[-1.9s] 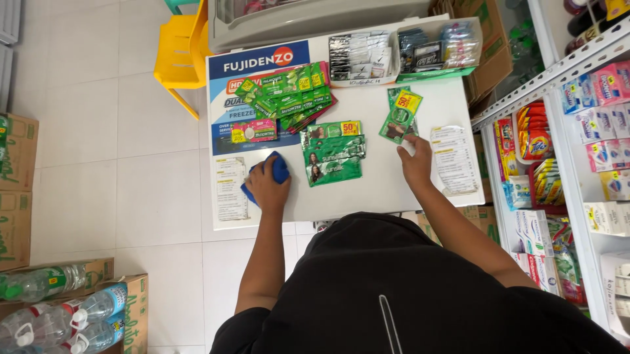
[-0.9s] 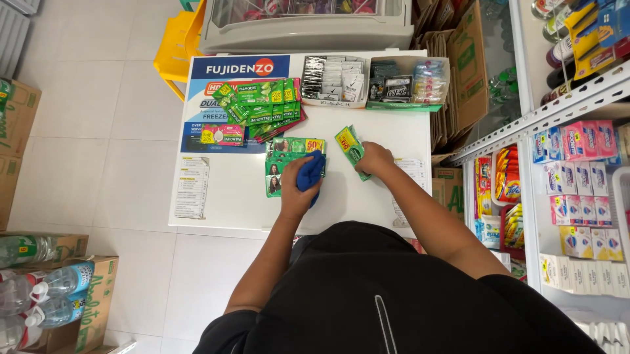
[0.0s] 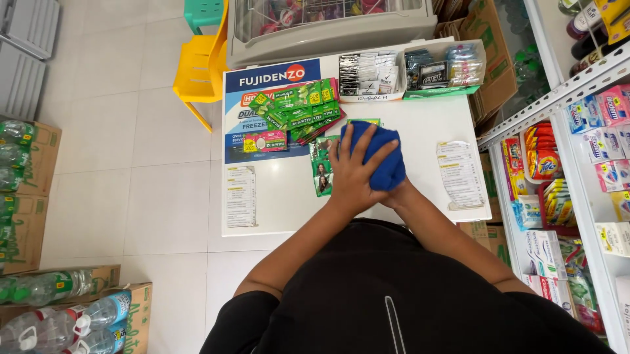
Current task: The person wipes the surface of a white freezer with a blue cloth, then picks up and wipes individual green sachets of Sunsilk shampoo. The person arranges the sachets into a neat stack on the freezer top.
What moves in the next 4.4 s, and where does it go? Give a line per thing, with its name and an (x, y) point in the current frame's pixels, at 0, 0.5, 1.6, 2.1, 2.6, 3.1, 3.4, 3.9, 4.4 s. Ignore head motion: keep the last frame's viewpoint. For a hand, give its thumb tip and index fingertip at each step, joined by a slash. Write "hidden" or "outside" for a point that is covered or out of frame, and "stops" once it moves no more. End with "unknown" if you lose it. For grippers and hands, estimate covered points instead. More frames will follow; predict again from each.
blue cloth: (378, 155) (306, 127) (316, 156) (350, 186) (326, 168) (346, 167) (290, 160) (256, 190) (256, 190)
green sachet with yellow 50% label: (375, 156) (352, 166) (351, 180) (364, 176) (374, 173) (362, 198) (350, 192) (357, 183) (351, 180)
dark green Sunsilk sachet: hidden (370, 157) (369, 168) (380, 160) (388, 153) (373, 166) (362, 176) (370, 171) (381, 178)
left hand: (402, 187)/(397, 144) (333, 143)/(308, 106) (350, 165)/(330, 126) (360, 199)/(357, 182) (352, 191)/(325, 146) (373, 180)/(361, 146) (309, 162)/(289, 141) (303, 183)/(288, 149) (340, 173)/(345, 170)
right hand: (364, 149)/(345, 156) (356, 157)/(341, 157) (349, 168)/(344, 165) (373, 164)/(357, 174) (378, 161)/(367, 160) (357, 182)/(345, 179) (349, 184)/(337, 182) (358, 178)/(353, 175) (379, 166)/(367, 169)

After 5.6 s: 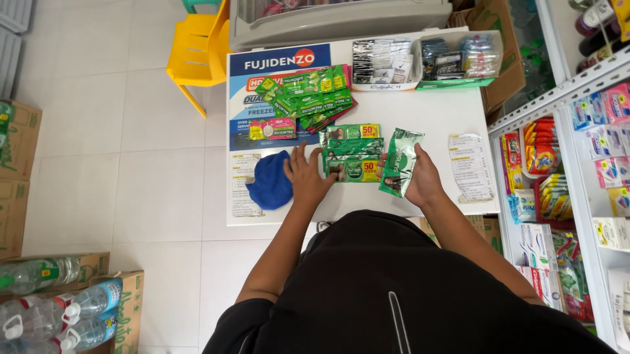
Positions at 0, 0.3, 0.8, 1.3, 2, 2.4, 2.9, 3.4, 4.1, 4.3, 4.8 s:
blue cloth: (271, 181) (272, 180) (316, 156) (338, 131) (386, 158) (364, 130) (407, 125) (506, 134) (445, 146) (434, 140) (434, 140)
dark green Sunsilk sachet: (400, 162) (378, 168) (356, 164) (367, 179) (387, 196) (413, 180) (451, 157) (469, 159) (491, 163) (476, 160) (388, 168)
left hand: (334, 177)/(320, 151) (309, 193)/(288, 158) (336, 183)/(326, 150) (362, 144)/(354, 117) (406, 180)/(403, 149) (377, 135)/(366, 112) (424, 144)/(409, 111) (530, 167)/(528, 123) (463, 145)/(461, 127) (474, 197)/(472, 149) (373, 172)/(382, 163)
right hand: (415, 144)/(386, 150) (388, 144)/(360, 156) (362, 137)/(339, 134) (378, 151)/(349, 157) (395, 158)/(372, 169) (414, 161)/(387, 156) (463, 137)/(437, 132) (488, 139)/(459, 135) (513, 142)/(480, 148) (512, 145)/(466, 150) (394, 170)/(407, 157)

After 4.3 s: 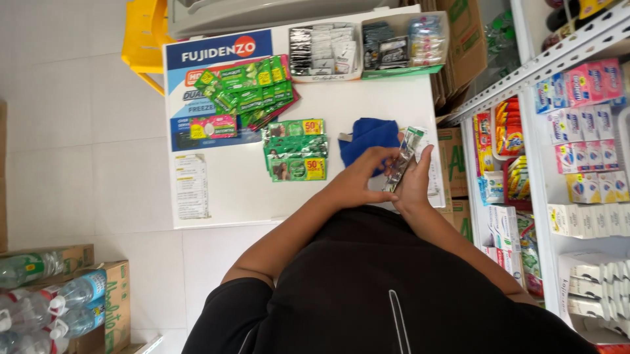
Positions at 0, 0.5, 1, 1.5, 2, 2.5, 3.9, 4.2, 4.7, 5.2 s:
dark green Sunsilk sachet: (403, 160) (325, 165) (304, 171) (294, 172) (296, 151) (296, 145) hidden hidden hidden hidden
stack of green Sunsilk sachets: (295, 146) (295, 146) (295, 146) (282, 153) (285, 139) (286, 134) (287, 170) stops
left hand: (398, 200)/(398, 149) (307, 172)/(317, 161) (294, 171)/(302, 162) (281, 185)/(258, 147) (283, 163)/(256, 120) (285, 157)/(261, 124) (283, 178)/(277, 160) (279, 177)/(268, 149) (286, 177)/(278, 162) (284, 176)/(277, 164)
right hand: (438, 144)/(396, 148) (332, 167)/(349, 152) (312, 190)/(330, 157) (305, 183)/(325, 150) (302, 166)/(324, 119) (306, 158)/(321, 116) (309, 176)/(311, 157) (312, 180)/(313, 144) (301, 175)/(307, 155) (315, 154)/(318, 139)

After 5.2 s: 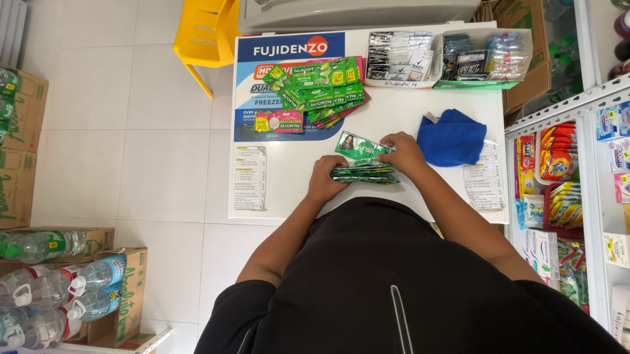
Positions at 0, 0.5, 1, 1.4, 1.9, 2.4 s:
dark green Sunsilk sachet: (363, 148) (361, 155) (360, 163) hidden hidden hidden
left hand: (350, 179)/(346, 166) (349, 180)/(343, 165) (350, 177)/(339, 165) (351, 176)/(338, 163) (349, 177)/(339, 148) (350, 176)/(344, 159)
right hand: (379, 159)/(382, 145) (377, 162)/(375, 154) (367, 178)/(368, 163) (385, 195)/(393, 144) (370, 183)/(383, 158) (365, 180)/(371, 159)

